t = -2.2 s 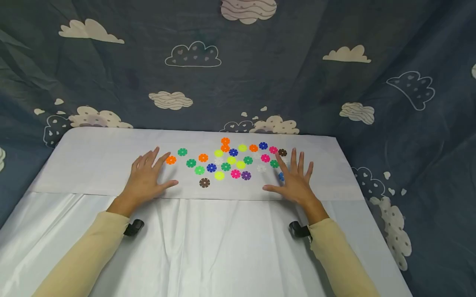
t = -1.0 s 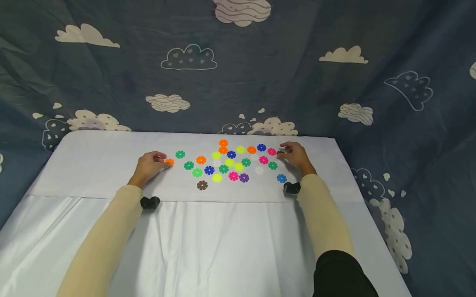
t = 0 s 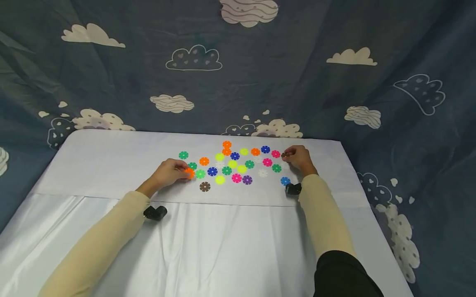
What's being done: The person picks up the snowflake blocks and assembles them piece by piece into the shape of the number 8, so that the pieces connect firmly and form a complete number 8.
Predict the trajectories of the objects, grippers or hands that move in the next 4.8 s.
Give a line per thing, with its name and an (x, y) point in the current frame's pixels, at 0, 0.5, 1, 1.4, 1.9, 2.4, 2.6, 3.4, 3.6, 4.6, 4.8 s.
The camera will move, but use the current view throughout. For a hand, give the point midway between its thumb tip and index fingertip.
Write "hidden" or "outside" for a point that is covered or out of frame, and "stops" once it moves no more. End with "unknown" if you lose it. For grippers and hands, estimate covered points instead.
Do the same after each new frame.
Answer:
orange snowflake block: (190, 174) (215, 191) (212, 189) (210, 184) (208, 181) (206, 181) (206, 181) (207, 182) (207, 183) (200, 190) (197, 190)
brown snowflake block: (285, 156) (285, 156) (284, 156) (265, 161) (224, 171) (214, 174) (214, 175) (214, 176) (212, 179) (205, 180) (201, 180)
left hand: (198, 172) (223, 188) (222, 187) (219, 182) (217, 177) (214, 176) (213, 176) (215, 176) (215, 178) (215, 179) (210, 179)
right hand: (291, 155) (291, 155) (291, 154) (273, 159) (233, 168) (225, 172) (224, 172) (222, 174) (221, 175) (214, 175) (216, 164)

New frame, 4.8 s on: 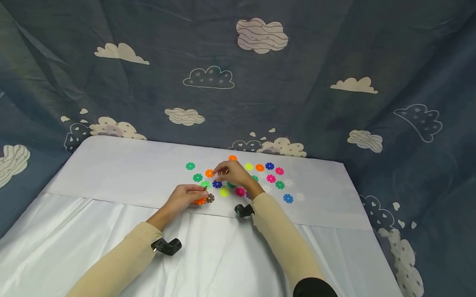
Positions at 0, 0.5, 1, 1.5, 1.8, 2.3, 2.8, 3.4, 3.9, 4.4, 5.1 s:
brown snowflake block: (205, 191) (200, 189) (202, 191) (204, 190) (204, 191) (202, 189) (205, 191) (202, 194) (197, 195) (195, 194) (200, 195)
orange snowflake block: (209, 173) (209, 173) (208, 176) (208, 177) (206, 180) (204, 180) (203, 182) (199, 187) (194, 187) (191, 186) (196, 187)
left hand: (214, 191) (208, 187) (210, 188) (211, 188) (212, 189) (210, 187) (213, 189) (205, 188) (199, 188) (196, 186) (201, 187)
right hand: (221, 177) (217, 172) (216, 171) (215, 174) (214, 176) (211, 176) (210, 178) (207, 182) (209, 174) (204, 177) (209, 178)

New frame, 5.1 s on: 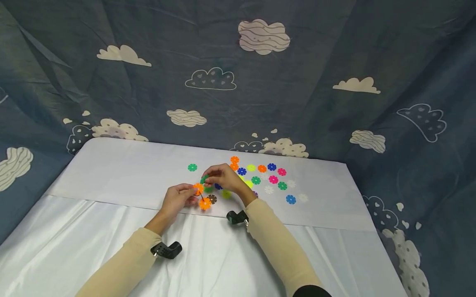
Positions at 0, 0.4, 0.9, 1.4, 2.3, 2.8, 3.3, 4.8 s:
green snowflake block: (204, 180) (204, 184) (205, 184) (203, 183) (202, 188) (197, 187) (196, 187) (200, 190)
light green snowflake block: (209, 189) (209, 189) (209, 189) (209, 189) (209, 189) (209, 189) (207, 187) (200, 181)

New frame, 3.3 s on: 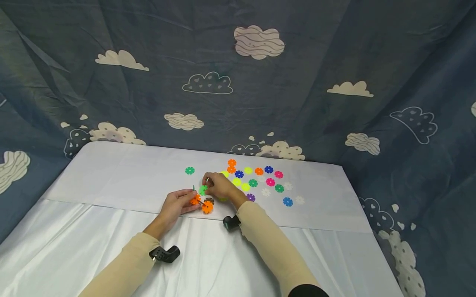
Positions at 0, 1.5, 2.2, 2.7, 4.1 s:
orange snowflake block: (207, 207) (210, 210) (210, 214) (210, 213) (215, 214)
brown snowflake block: (202, 203) (204, 206) (205, 208) (204, 208) (209, 212)
orange snowflake block: (196, 199) (198, 200) (199, 202) (198, 203) (201, 209)
green snowflake block: (193, 190) (197, 193) (197, 195) (196, 196) (198, 203)
light green snowflake block: (204, 190) (197, 184) (196, 188) (195, 188) (196, 195)
right hand: (212, 189) (204, 181) (203, 183) (203, 184) (216, 201)

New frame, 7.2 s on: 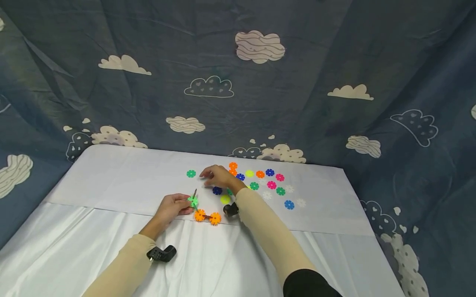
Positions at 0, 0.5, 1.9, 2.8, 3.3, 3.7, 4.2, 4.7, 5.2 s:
orange snowflake block: (215, 219) (216, 216) (224, 211) (227, 213) (227, 214) (226, 214) (235, 212) stops
brown snowflake block: (207, 217) (208, 216) (216, 212) (219, 214) (219, 215) (218, 215) (228, 215) stops
orange snowflake block: (200, 215) (201, 215) (209, 212) (212, 214) (212, 215) (211, 215) (221, 216) stops
green snowflake block: (196, 209) (196, 209) (203, 208) (206, 209) (206, 210) (205, 211) (214, 213) stops
light green snowflake block: (193, 201) (191, 203) (198, 203) (201, 204) (201, 204) (200, 204) (207, 208) stops
brown snowflake block: (195, 194) (191, 195) (197, 194) (202, 195) (201, 197) (201, 197) (205, 201) stops
green snowflake block: (191, 173) (192, 175) (211, 183) (204, 185) (201, 188) (200, 189) (203, 193) stops
left hand: (198, 199) (197, 200) (206, 193) (210, 193) stops
right hand: (209, 180) (201, 180) (218, 180) (211, 181) (208, 184) (206, 185) (212, 190) (235, 190) (256, 200)

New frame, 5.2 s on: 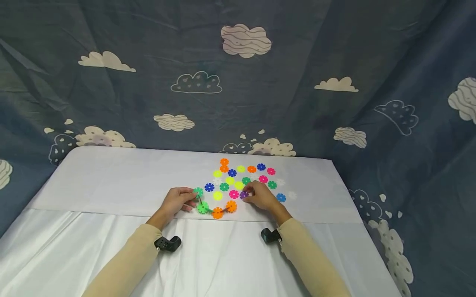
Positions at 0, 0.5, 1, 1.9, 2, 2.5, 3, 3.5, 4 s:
purple snowflake block: (244, 195) (231, 182) (205, 185) (201, 185) (200, 186) (199, 185) (198, 186) (197, 188) (196, 190)
right hand: (249, 195) (237, 182) (210, 180) (206, 182) (205, 183) (205, 181) (205, 182) (205, 183) (217, 186)

